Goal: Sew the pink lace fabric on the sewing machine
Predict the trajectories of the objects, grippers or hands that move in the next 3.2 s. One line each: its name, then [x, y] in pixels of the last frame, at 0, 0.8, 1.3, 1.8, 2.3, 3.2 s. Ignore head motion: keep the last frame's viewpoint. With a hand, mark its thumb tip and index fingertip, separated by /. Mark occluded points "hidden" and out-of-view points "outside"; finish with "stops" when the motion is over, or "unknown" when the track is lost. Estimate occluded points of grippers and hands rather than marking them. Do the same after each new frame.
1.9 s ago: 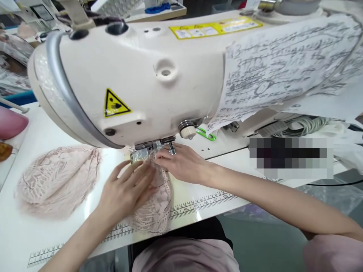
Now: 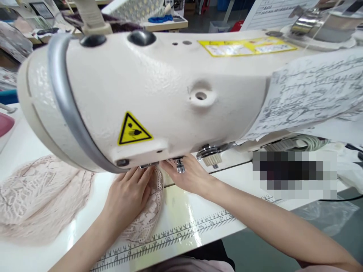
pink lace fabric piece: [147, 206] [138, 192] [134, 194] [134, 192] [140, 176] [137, 180]
left hand: [148, 181]/[154, 165] [143, 227]/[152, 214] [123, 257]/[140, 240] [128, 234]/[137, 224] [146, 195]/[155, 193] [147, 193]/[153, 182]
right hand: [166, 165]/[158, 166] [170, 183]/[164, 189] [164, 191]/[163, 194] [167, 191]/[167, 195] [173, 188]/[171, 194] [158, 185]/[155, 189]

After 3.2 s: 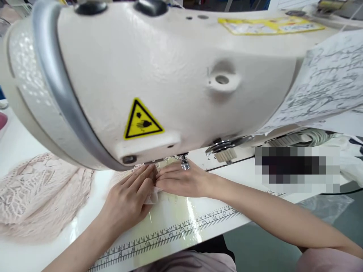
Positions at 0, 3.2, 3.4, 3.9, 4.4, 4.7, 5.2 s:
pink lace fabric piece: [139, 178] [131, 172] [131, 172] [130, 172] [130, 171] [126, 170] [122, 169]
left hand: [150, 190]/[155, 179] [146, 177]/[149, 168] [146, 179]/[149, 168] [150, 178]/[154, 163] [148, 176]/[156, 164] [142, 180]/[153, 168] [143, 179]/[150, 165]

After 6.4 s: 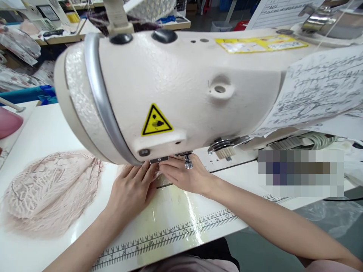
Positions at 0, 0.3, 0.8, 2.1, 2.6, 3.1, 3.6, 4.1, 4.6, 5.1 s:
right hand: [165, 165]/[167, 171] [167, 163]/[169, 168] [167, 160]/[164, 163] unknown

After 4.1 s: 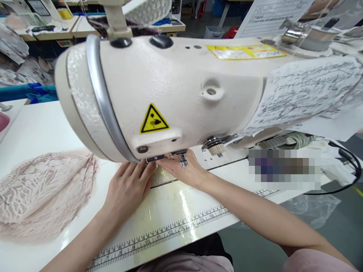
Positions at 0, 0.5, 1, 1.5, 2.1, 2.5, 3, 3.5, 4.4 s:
right hand: [161, 159]/[159, 163] [157, 171]/[153, 168] [157, 168]/[154, 163] [159, 165]/[155, 156] [161, 165]/[156, 157] [161, 165]/[155, 155] [161, 165]/[154, 157] stops

